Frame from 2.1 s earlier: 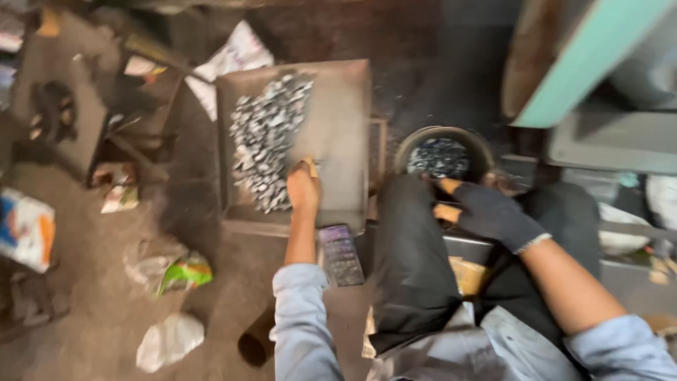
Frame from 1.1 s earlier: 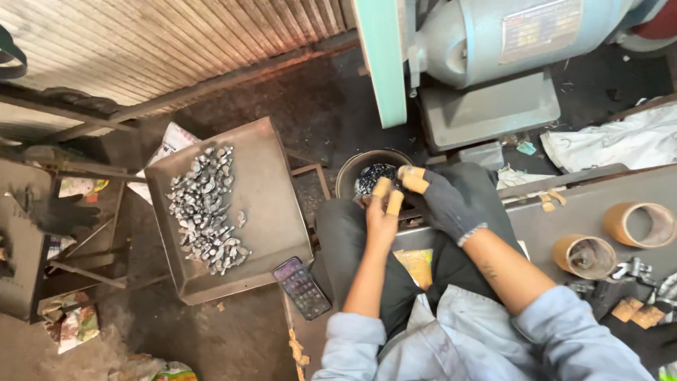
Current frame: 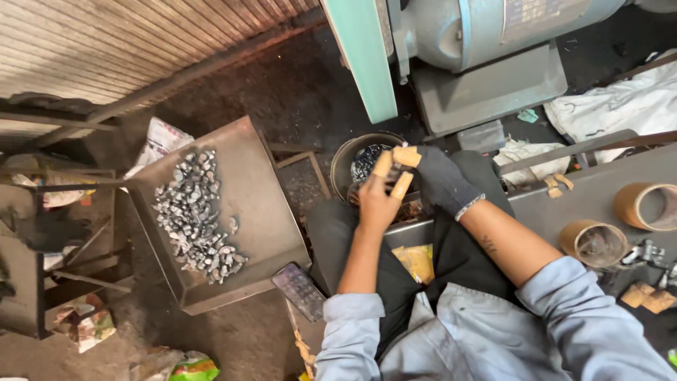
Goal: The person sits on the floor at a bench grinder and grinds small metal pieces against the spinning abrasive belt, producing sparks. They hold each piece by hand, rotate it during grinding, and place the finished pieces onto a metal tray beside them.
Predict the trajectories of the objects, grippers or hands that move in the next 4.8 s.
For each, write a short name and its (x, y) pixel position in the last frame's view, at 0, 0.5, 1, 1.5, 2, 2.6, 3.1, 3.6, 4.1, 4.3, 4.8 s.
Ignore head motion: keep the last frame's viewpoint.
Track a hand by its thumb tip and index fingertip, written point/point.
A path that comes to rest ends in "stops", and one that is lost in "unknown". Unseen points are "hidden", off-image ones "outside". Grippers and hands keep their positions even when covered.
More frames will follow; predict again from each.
small metal piece: (396, 155) (372, 149) (381, 135) (383, 138) hidden hidden hidden hidden hidden hidden hidden
small metal piece: (234, 224) (234, 224) (234, 224) (234, 224) (234, 224) (380, 169) (398, 148) (401, 155) (386, 130) (371, 134) (394, 126)
left hand: (401, 176)/(384, 156) (372, 164)/(371, 158) (393, 153)/(397, 148) (378, 150)/(380, 139) (327, 166)/(326, 160) (369, 177)/(373, 163) (394, 159)/(403, 159) (400, 166)/(404, 166) (382, 139)/(376, 126) (361, 139)/(360, 127) (408, 141)/(406, 135)
right hand: (392, 160)/(386, 162) (378, 166)/(371, 152) (379, 142)/(380, 146) (386, 138)/(378, 144) (377, 172)/(381, 158) (383, 178)/(374, 174) (398, 175)/(389, 157) (400, 183)/(395, 150) (387, 142)/(379, 139) (375, 170)/(366, 148) (394, 135)/(393, 143)

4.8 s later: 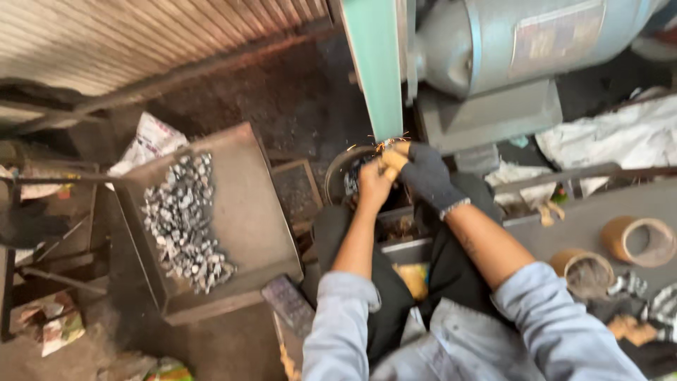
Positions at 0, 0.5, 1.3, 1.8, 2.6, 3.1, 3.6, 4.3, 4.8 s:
small metal piece: hidden hidden hidden (383, 179) (399, 175) (388, 159) (386, 181) (393, 149) (370, 142)
left hand: (399, 160)/(397, 154) (386, 173)/(387, 157) (237, 232)/(232, 222) (381, 196)/(384, 185) (393, 186)/(397, 183) (390, 170)/(379, 153) (400, 190)/(394, 184) (394, 166)/(389, 153) (366, 132)/(364, 123)
right hand: (386, 154)/(385, 162) (390, 155)/(380, 154) (368, 209)/(370, 180) (388, 188)/(380, 179) (391, 198)/(386, 163) (398, 156)/(383, 158) (393, 179)/(390, 167) (386, 155)/(388, 150) (371, 163)/(362, 145)

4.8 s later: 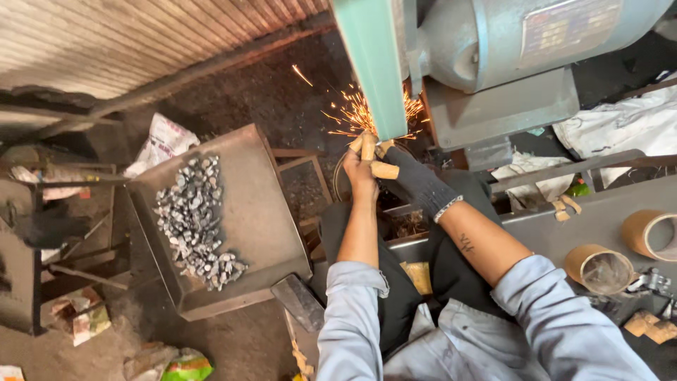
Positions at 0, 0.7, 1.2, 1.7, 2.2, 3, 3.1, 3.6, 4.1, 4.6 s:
small metal piece: hidden (298, 219) (411, 160) (414, 173) (394, 153) (397, 139) (393, 142) (395, 154) hidden hidden
left hand: (370, 132)/(368, 122) (303, 225)/(285, 213) (410, 175)/(419, 175) (405, 188)/(409, 187) (390, 160)/(379, 144) (408, 154)/(406, 149) (407, 157)/(406, 155) (394, 168)/(395, 155) (362, 148)/(350, 139) (258, 229)/(250, 219)
right hand: (375, 163)/(366, 145) (372, 224)/(369, 202) (414, 188)/(402, 171) (404, 197)/(400, 165) (401, 159)/(389, 158) (393, 144)/(391, 151) (394, 144)/(393, 151) (398, 157)/(387, 159) (385, 175)/(368, 159) (373, 225)/(372, 201)

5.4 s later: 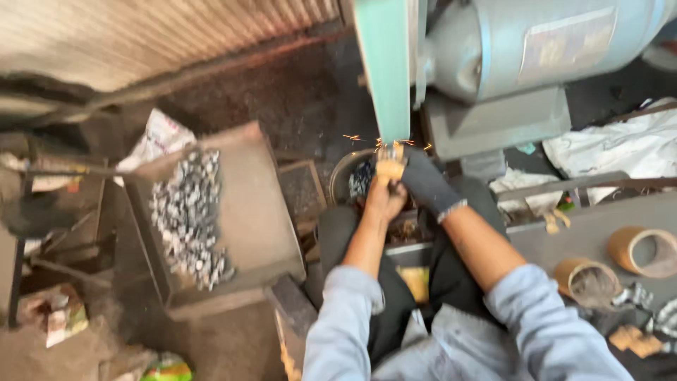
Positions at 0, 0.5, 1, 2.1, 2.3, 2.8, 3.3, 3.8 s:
small metal piece: (389, 152) (388, 193) (374, 149) (392, 158) (387, 163) hidden hidden hidden
left hand: (388, 155)/(394, 155) (392, 197)/(392, 191) (367, 149)/(366, 138) (392, 175)/(384, 156) (385, 176)/(384, 162) (354, 151)/(344, 136) (233, 237)/(225, 225) (417, 212)/(422, 215)
right hand: (385, 167)/(384, 165) (395, 201)/(399, 170) (373, 162)/(367, 155) (386, 168)/(389, 165) (393, 168)/(387, 162) (377, 185)/(360, 156) (363, 231)/(363, 203) (420, 209)/(404, 206)

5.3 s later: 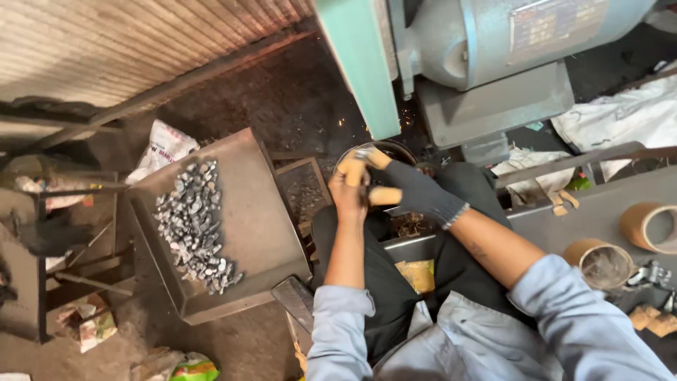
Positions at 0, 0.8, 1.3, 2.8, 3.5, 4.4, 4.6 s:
small metal piece: (362, 155) (395, 144) (377, 142) hidden hidden hidden hidden
small metal piece: hidden hidden hidden (400, 218) (382, 149) (369, 147) (365, 158)
left hand: (364, 159)/(359, 147) (401, 155)/(394, 146) (370, 137)/(369, 129) (407, 237)/(383, 218) (380, 153)/(380, 157) (359, 146)/(358, 136) (371, 170)/(366, 160)
right hand: (376, 199)/(370, 158) (382, 156)/(390, 153) (378, 153)/(370, 149) (406, 216)/(398, 212) (376, 153)/(378, 159) (360, 156)/(360, 158) (374, 188)/(360, 164)

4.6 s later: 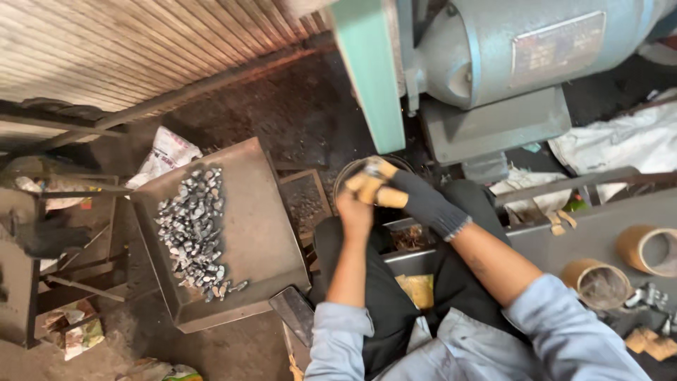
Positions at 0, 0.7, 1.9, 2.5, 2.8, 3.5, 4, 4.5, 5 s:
small metal piece: (371, 168) (391, 160) hidden hidden hidden hidden hidden hidden hidden
small metal piece: (240, 286) (240, 286) hidden (424, 220) (398, 154) (415, 186) (371, 163) (394, 154) (400, 165)
left hand: (377, 180)/(372, 171) (403, 179)/(398, 171) (253, 279)/(249, 273) (430, 223)/(437, 222) (400, 152)/(404, 153) (416, 205)/(399, 184) (372, 173)/(371, 162) (408, 171)/(402, 166) (399, 180)/(400, 165)
right hand: (381, 198)/(367, 174) (393, 166)/(395, 160) (382, 239)/(378, 215) (428, 213)/(414, 209) (387, 167)/(386, 167) (416, 187)/(407, 184) (384, 204)/(376, 168) (393, 159)/(393, 166) (398, 165)/(393, 166)

